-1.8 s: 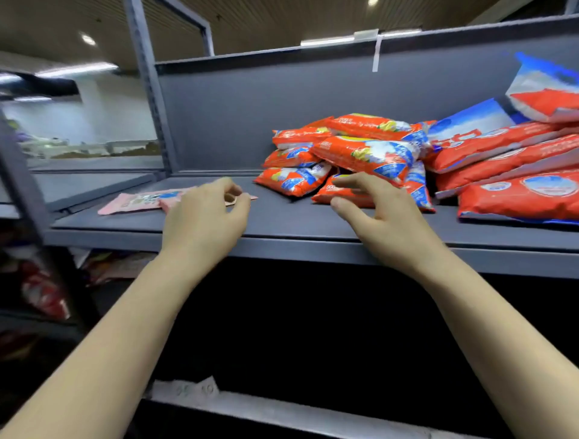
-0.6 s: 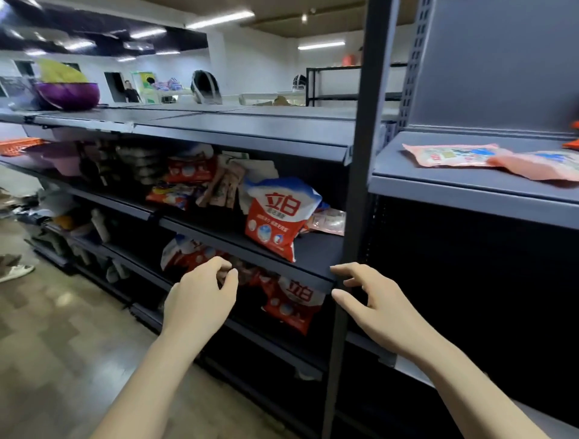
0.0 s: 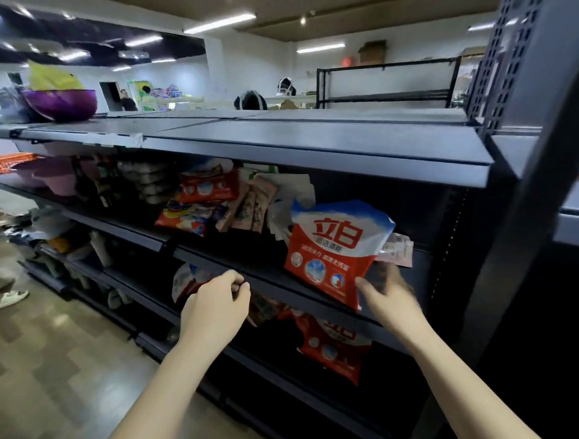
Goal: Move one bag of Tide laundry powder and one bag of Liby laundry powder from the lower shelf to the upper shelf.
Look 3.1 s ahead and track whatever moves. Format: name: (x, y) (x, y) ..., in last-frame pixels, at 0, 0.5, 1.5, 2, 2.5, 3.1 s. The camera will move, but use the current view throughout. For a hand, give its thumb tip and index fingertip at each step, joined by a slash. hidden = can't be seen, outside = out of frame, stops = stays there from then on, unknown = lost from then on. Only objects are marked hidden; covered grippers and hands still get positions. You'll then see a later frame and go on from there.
red, white and blue Liby powder bag: (337, 250) (336, 253) (334, 267) (347, 274) (358, 298) (391, 319)
orange Tide powder bag: hidden hidden (319, 227) (344, 248) (341, 254) (321, 246)
left hand: (244, 277)/(245, 278) (258, 241)/(260, 244) (276, 225)/(280, 230) (342, 229)/(345, 225) (351, 228)/(349, 225) (323, 211)/(325, 209)
right hand: (356, 274)/(369, 262) (354, 258)/(360, 253) (372, 270)/(359, 267) (389, 289)/(373, 288) (405, 322)/(383, 304) (436, 364)/(444, 343)

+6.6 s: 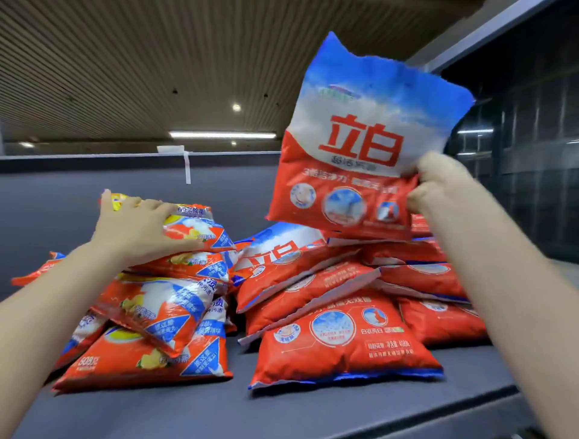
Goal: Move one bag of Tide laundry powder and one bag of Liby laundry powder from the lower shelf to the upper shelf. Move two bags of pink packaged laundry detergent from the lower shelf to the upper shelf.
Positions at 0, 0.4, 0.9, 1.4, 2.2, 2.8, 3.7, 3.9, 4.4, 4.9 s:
red, white and blue Liby powder bag: (362, 145) (302, 212) (301, 220) (271, 218) stops
orange Tide powder bag: (181, 226) (178, 227) (165, 230) (149, 224) stops
left hand: (204, 241)/(177, 205) (203, 240)/(182, 214) (181, 253)/(177, 224) (70, 307)/(81, 295) unknown
right hand: (416, 175)/(410, 151) (300, 214)/(312, 212) (312, 243)/(314, 212) (232, 324)/(237, 290) unknown

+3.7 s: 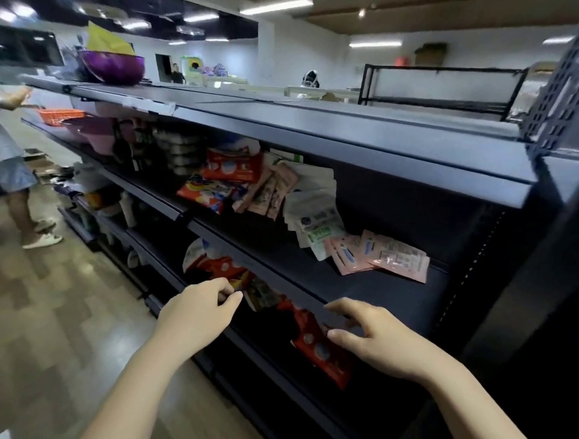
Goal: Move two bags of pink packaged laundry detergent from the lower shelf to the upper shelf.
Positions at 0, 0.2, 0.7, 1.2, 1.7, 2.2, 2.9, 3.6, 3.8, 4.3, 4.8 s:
pink detergent pouch: (264, 195) (264, 195) (264, 195) (264, 195) (264, 195) (261, 188) (282, 198) (398, 243) outside outside outside
pink detergent pouch: (281, 189) (281, 189) (281, 189) (281, 189) (281, 189) (274, 194) (294, 225) outside outside hidden hidden
left hand: (240, 287)/(237, 298) (199, 258)/(198, 264) (182, 219)/(183, 223) (228, 203)/(228, 198) (250, 203)/(252, 193) (242, 193)/(246, 191) (259, 211)/(266, 212) (348, 259)/(381, 251) (562, 260)/outside outside outside
right hand: (327, 329)/(320, 305) (279, 291)/(281, 273) (246, 251)/(255, 239) (267, 213)/(280, 206) (273, 201)/(285, 202) (280, 202)/(279, 206) (310, 241)/(308, 238) outside outside unknown

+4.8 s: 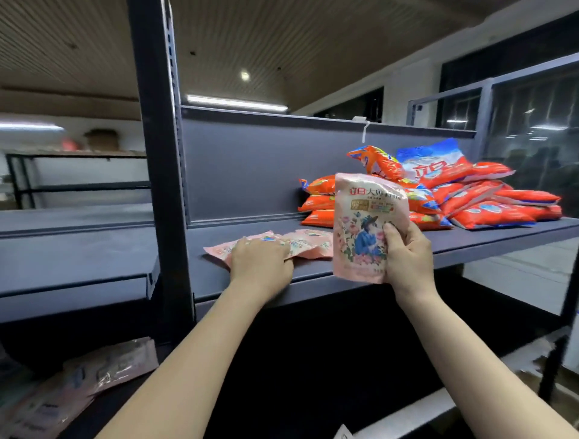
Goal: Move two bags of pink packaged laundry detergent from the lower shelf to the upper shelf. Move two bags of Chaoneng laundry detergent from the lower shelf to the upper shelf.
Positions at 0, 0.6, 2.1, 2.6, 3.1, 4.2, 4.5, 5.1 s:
pink detergent pouch: (262, 243) (275, 243) hidden hidden hidden hidden hidden (267, 247)
pink detergent pouch: (369, 228) (323, 239) hidden hidden hidden hidden hidden (335, 244)
white Chaoneng detergent pouch: outside outside outside outside outside outside (12, 407) (176, 377)
left hand: (285, 256)/(284, 252) (284, 249)/(271, 249) outside outside outside outside outside outside
right hand: (386, 223)/(376, 219) (324, 243)/(330, 240) outside/(83, 419) outside outside outside (35, 399)/(22, 408) (206, 375)/(204, 385)

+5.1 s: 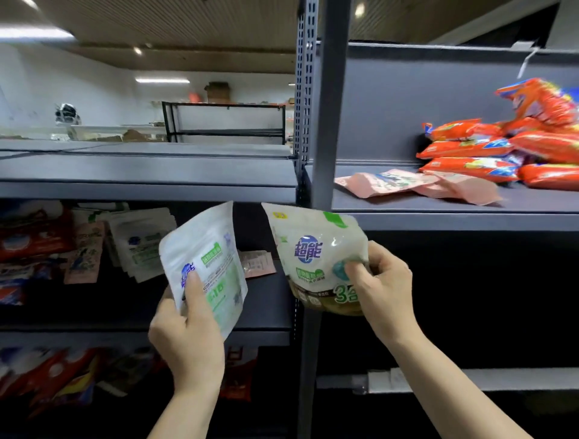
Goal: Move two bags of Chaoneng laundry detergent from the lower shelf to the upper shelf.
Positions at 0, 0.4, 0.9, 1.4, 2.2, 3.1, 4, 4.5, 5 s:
white Chaoneng detergent pouch: (319, 259) (431, 222) (550, 120) (465, 104) (391, 143) (387, 165) stops
white Chaoneng detergent pouch: (206, 270) (263, 242) (390, 85) (372, 91) (348, 179) hidden (349, 169) stops
left hand: (189, 271)/(204, 283) (265, 254)/(264, 240) (406, 65)/(396, 84) (365, 95)/(369, 109) (362, 159)/(356, 164) (396, 146)/(390, 156) (179, 279)/(185, 285) (79, 284)/(83, 291) (105, 259)/(110, 264)
right hand: (347, 260)/(343, 268) (481, 226)/(469, 226) outside (499, 108)/(492, 103) (416, 138)/(414, 137) (443, 149)/(436, 146) (256, 291)/(248, 279) (149, 301)/(155, 289) (128, 288)/(137, 281)

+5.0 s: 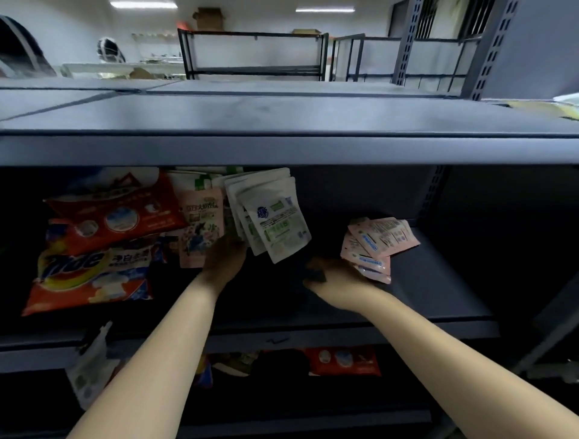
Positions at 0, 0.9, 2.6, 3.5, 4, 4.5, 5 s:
white Chaoneng detergent pouch: (278, 220) (310, 224) outside outside outside outside outside
white Chaoneng detergent pouch: (255, 210) (287, 227) outside outside outside outside hidden
left hand: (245, 238)/(243, 244) (281, 249)/(286, 237) outside outside outside outside outside
right hand: (302, 278)/(300, 267) (279, 258)/(309, 221) outside outside outside outside outside

